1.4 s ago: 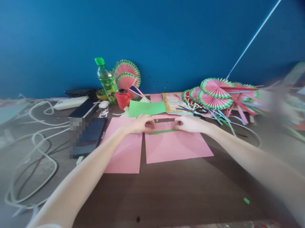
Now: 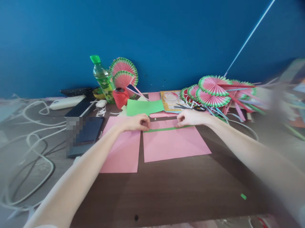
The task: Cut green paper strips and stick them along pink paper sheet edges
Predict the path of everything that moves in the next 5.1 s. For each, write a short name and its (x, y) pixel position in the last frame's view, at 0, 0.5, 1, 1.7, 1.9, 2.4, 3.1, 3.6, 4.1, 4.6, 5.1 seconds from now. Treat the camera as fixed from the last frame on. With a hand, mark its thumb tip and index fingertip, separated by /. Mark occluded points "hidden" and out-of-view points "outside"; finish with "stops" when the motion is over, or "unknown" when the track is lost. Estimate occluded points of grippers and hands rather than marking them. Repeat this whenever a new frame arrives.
white tape roll: (171, 97) (171, 97) (171, 97) (171, 97) (171, 97) (171, 97) (171, 97) (171, 97) (171, 97) (171, 97) (172, 89)
left hand: (149, 130)/(148, 129) (149, 130)/(147, 129) (148, 130)/(149, 130) (149, 130)/(149, 130) (149, 130)/(149, 130) (149, 131)/(149, 130) (146, 121)/(148, 121) (118, 107)/(121, 106) (120, 113)/(124, 112) (117, 107)/(120, 107) (126, 102)/(129, 102)
right hand: (176, 127)/(183, 125) (175, 127)/(183, 125) (175, 127)/(183, 126) (175, 128)/(183, 126) (174, 127)/(183, 126) (175, 127)/(183, 126) (175, 123)/(184, 125) (176, 111)/(177, 115) (182, 107)/(180, 108) (178, 103)/(175, 103) (177, 93)/(174, 94)

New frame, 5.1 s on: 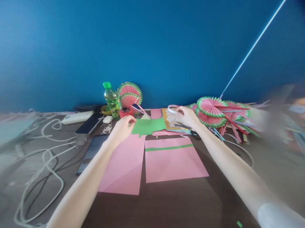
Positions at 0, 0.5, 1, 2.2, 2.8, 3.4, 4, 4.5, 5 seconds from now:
white tape roll: (174, 110) (179, 116) (179, 116) (152, 126) (155, 130) (153, 131) (152, 132) (152, 132) (151, 130)
black-handled scissors: (187, 129) (187, 129) (187, 129) (187, 129) (187, 129) (189, 128) (190, 128) (190, 128) (192, 121)
left hand: (133, 124)/(136, 123) (145, 129)/(148, 129) (146, 130)/(148, 131) (160, 132)/(160, 137) (158, 133)/(155, 127) (156, 132)/(155, 133) (155, 129)/(154, 130) (154, 130)/(154, 130) (153, 127)/(152, 129)
right hand: (178, 114)/(176, 113) (181, 117)/(184, 116) (180, 120)/(183, 118) (161, 130)/(155, 129) (161, 126)/(160, 124) (164, 124)/(166, 124) (199, 134)/(193, 127) (201, 133)/(192, 127) (193, 125)/(192, 122)

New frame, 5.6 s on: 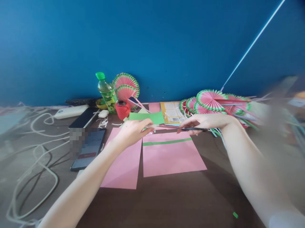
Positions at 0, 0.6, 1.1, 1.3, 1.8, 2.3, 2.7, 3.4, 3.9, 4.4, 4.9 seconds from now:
white tape roll: (149, 129) (150, 132) (150, 131) (150, 132) (150, 131) (149, 131) (149, 131) (151, 133) (152, 136) (142, 124) (144, 125)
black-handled scissors: (180, 128) (177, 130) (176, 130) (176, 131) (177, 129) (178, 129) (178, 129) (180, 130) (185, 129) (188, 115) (174, 112)
left hand: (152, 128)/(149, 126) (154, 130)/(152, 128) (155, 130)/(152, 128) (155, 130)/(152, 128) (155, 130)/(151, 128) (155, 129)/(151, 128) (155, 130)/(151, 127) (158, 133)/(156, 129) (161, 136)/(160, 135) (146, 123)/(144, 124) (148, 122)/(148, 124)
right hand: (189, 135)/(176, 132) (187, 138)/(172, 134) (186, 136)/(173, 134) (186, 136)/(173, 134) (186, 135)/(176, 134) (187, 133)/(177, 135) (186, 135)/(177, 135) (190, 135)/(183, 136) (197, 135)/(187, 137) (188, 121)/(185, 121) (182, 125)/(182, 122)

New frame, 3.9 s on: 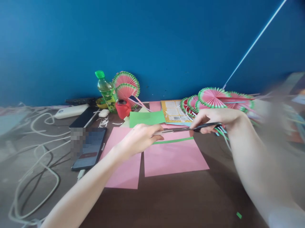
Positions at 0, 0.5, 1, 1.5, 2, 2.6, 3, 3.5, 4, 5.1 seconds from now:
white tape roll: (153, 136) (142, 123) (145, 124) (146, 124) (148, 121) (154, 120) (155, 123) stops
black-handled scissors: (188, 129) (190, 114) (175, 111) stops
left hand: (162, 136)/(161, 134) (147, 123)/(144, 123) (148, 121)/(149, 123) (150, 121)/(150, 122) (150, 119)/(150, 115) (157, 123)/(154, 119) (158, 125)/(156, 119) (153, 122)/(152, 121) (156, 123)/(155, 119) (159, 127)/(158, 118)
right hand: (199, 134)/(189, 136) (189, 119)/(187, 120) (183, 124)/(183, 120) (188, 125)/(189, 125) unknown

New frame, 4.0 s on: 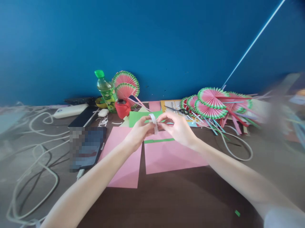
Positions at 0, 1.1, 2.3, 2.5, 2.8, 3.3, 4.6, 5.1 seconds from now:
white tape roll: (153, 124) (153, 123) (153, 124) (154, 124) (154, 123) (154, 124) (158, 129) (156, 129)
short piece of white tape: hidden hidden hidden hidden hidden hidden (160, 122) (170, 118)
left hand: (156, 123)/(155, 119) (158, 126)/(158, 118) (158, 126)/(158, 123) (160, 127)/(161, 120) (160, 129)/(161, 120) (159, 127)/(161, 120) (159, 128)/(165, 124) (153, 126)/(161, 122)
right hand: (160, 124)/(158, 124) (162, 127)/(160, 128) (159, 127)/(159, 128) (160, 125)/(161, 125) (160, 124)/(161, 125) (159, 125)/(161, 126) (167, 115)/(171, 116) (170, 109)/(175, 113)

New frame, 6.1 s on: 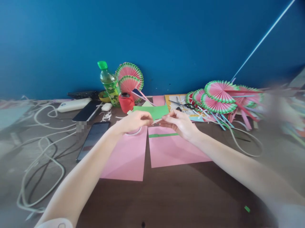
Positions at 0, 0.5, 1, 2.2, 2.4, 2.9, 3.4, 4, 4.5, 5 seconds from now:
short piece of white tape: (158, 121) (159, 129) (159, 134) (160, 135) (160, 136) (159, 136) (159, 136) (159, 136) stops
left hand: (153, 122)/(152, 125) (152, 130)/(150, 133) (153, 134)/(150, 137) (152, 136)/(151, 137) (152, 136)/(151, 137) (152, 136)/(148, 137) (152, 135)/(148, 136) (153, 135)/(148, 136) (153, 135)/(148, 137) (144, 123)/(145, 126)
right hand: (162, 116)/(169, 118) (162, 129)/(168, 129) (166, 132)/(171, 135) (168, 136)/(169, 137) (169, 136)/(168, 137) (168, 136)/(169, 136) (167, 136)/(168, 136) (168, 136)/(168, 138) (169, 136)/(169, 136) (172, 135)/(175, 135)

